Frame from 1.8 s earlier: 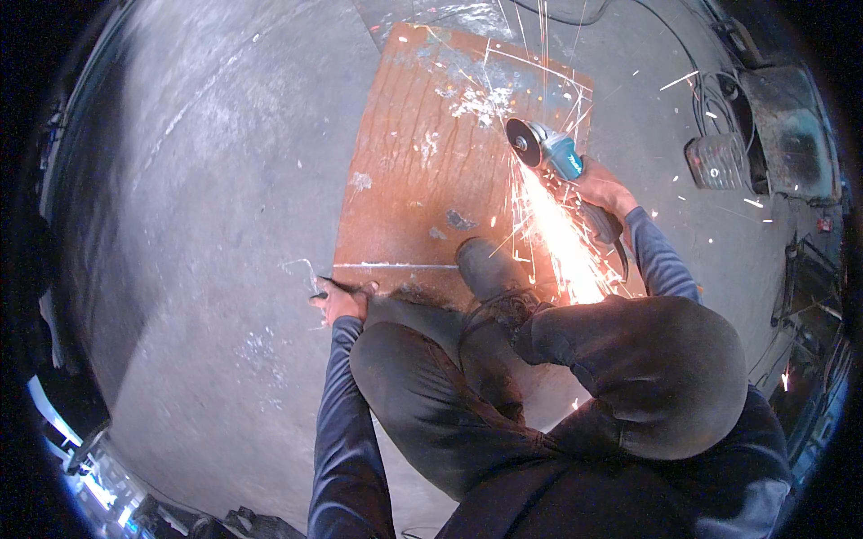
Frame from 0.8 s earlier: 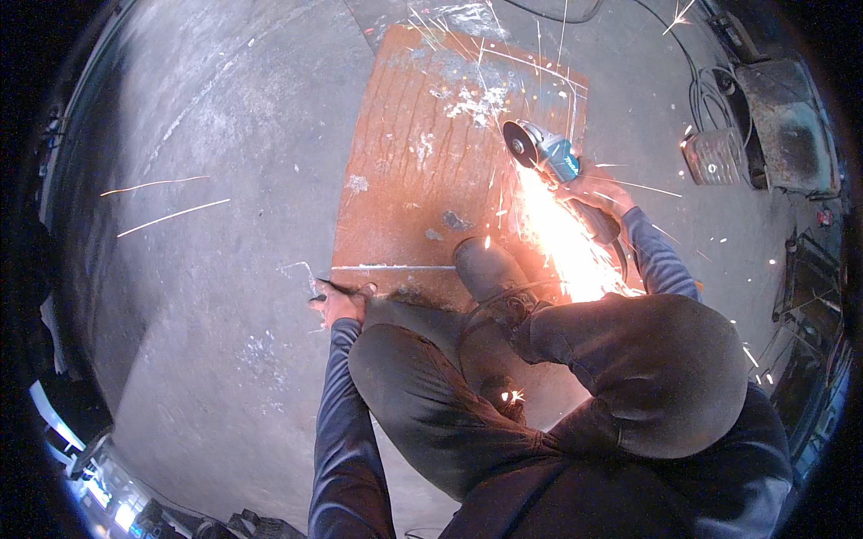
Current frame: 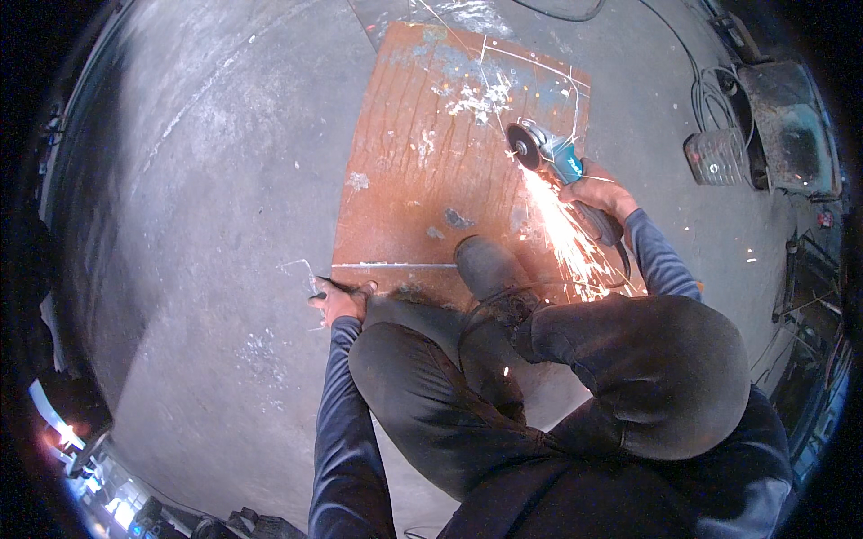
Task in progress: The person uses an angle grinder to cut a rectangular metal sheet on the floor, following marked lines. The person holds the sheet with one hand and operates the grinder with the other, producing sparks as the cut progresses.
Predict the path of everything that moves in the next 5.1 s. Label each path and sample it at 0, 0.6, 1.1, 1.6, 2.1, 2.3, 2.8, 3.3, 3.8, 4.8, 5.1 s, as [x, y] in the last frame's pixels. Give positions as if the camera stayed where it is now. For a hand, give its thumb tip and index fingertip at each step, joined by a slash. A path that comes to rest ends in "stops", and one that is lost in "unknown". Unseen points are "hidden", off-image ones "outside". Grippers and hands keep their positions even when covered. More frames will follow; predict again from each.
teal and black corded angle grinder: [566, 164] [564, 161] [560, 157] [564, 157] [560, 159] [564, 160] [563, 160] [561, 159] [556, 149] [589, 156] [580, 146]
right hand: [563, 198]/[574, 169] [558, 194]/[568, 166] [555, 189]/[562, 175] [560, 189]/[569, 163] [554, 190]/[561, 168] [558, 193]/[566, 171] [557, 192]/[567, 171] [557, 192]/[569, 165] [551, 180]/[563, 160] [584, 170]/[578, 167] [574, 162]/[572, 159]

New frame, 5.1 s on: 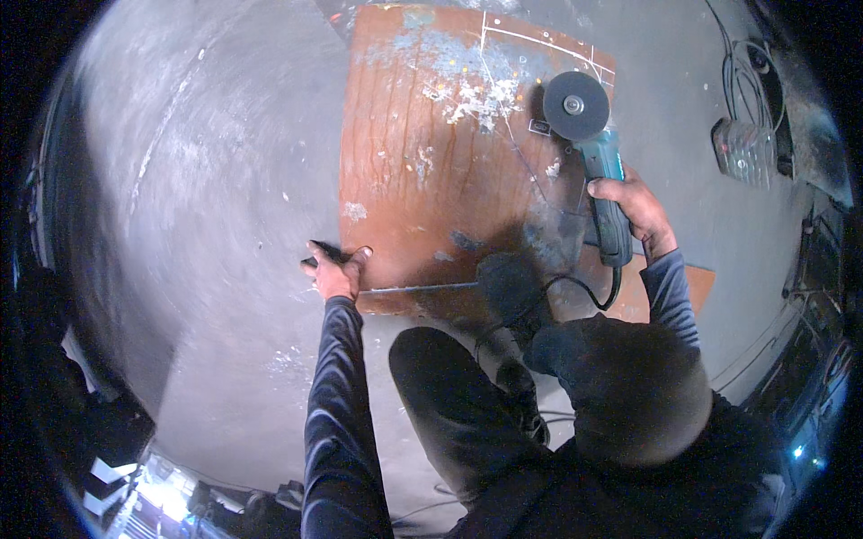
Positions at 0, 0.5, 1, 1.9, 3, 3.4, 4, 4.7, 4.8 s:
teal and black corded angle grinder: [601, 159] [642, 150] [736, 238] [767, 298] [583, 185] [582, 181] stops
left hand: [368, 253]/[304, 244] [367, 257]/[305, 244] [346, 219]/[315, 227] [361, 215]/[317, 213] [362, 232]/[306, 182] stops
right hand: [594, 184]/[591, 167] [630, 167]/[624, 150] [730, 240]/[706, 221] [749, 297]/[753, 287] [576, 218]/[588, 187] [577, 213]/[587, 177] [574, 213]/[587, 178] stops

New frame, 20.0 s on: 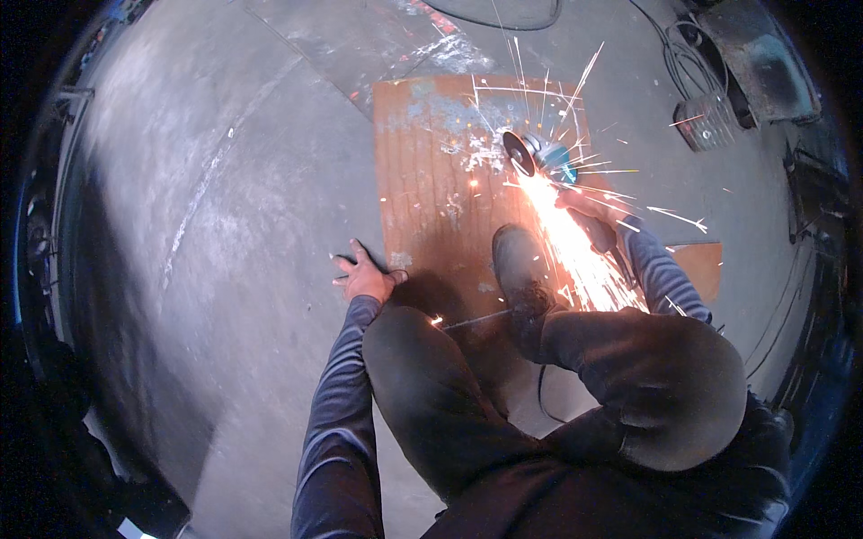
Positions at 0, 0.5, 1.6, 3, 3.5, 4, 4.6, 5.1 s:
right hand: [560, 200]/[572, 176] [568, 204]/[580, 182] [561, 206]/[566, 198] [560, 195]/[569, 173] [562, 199]/[566, 189] [567, 198]/[573, 188] [560, 194]/[569, 173] [561, 198]/[567, 174]

